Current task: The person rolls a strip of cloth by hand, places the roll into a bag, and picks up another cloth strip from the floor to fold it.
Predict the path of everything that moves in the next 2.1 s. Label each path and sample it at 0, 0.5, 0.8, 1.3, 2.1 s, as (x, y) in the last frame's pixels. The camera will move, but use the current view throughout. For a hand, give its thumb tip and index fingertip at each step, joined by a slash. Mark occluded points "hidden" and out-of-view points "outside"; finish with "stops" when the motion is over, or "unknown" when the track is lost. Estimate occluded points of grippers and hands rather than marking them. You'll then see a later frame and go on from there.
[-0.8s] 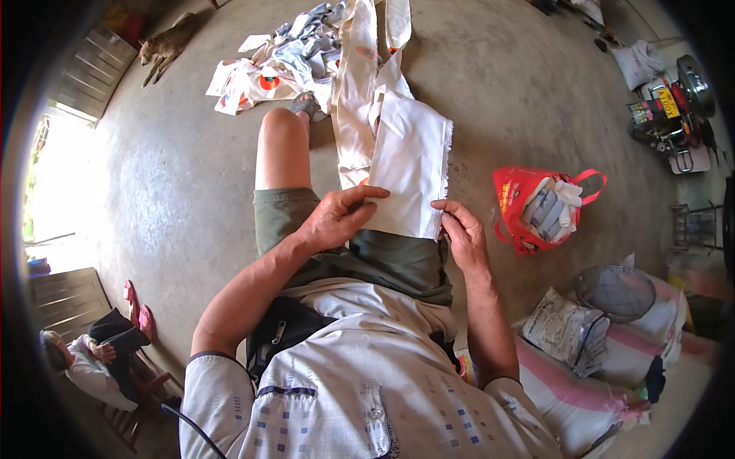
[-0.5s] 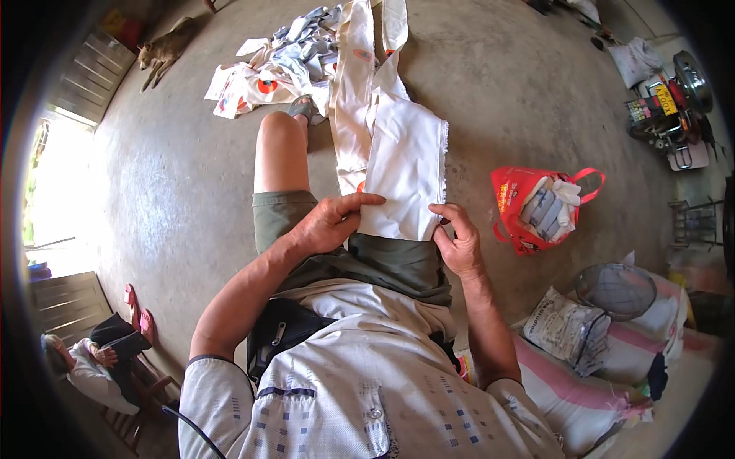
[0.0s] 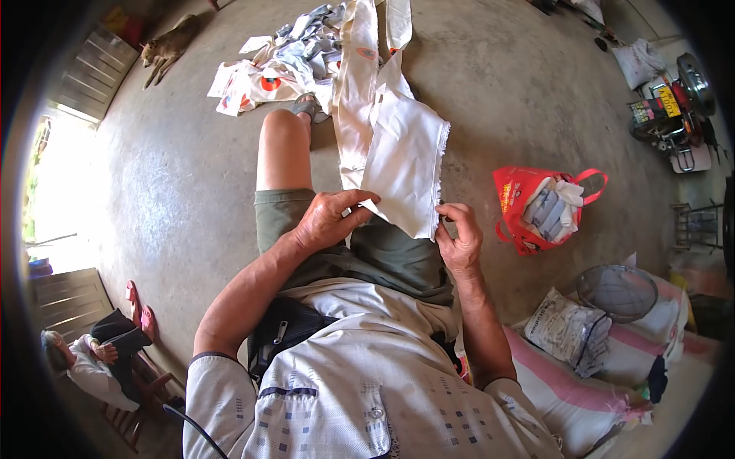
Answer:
left hand: (363, 214)/(374, 199) (370, 213)/(374, 202) (373, 205)/(372, 204) (377, 200)/(369, 206) (374, 198)/(371, 198)
right hand: (435, 225)/(441, 204) (431, 221)/(433, 212) (432, 214)/(435, 212) (432, 214)/(437, 220) (432, 211)/(437, 219)

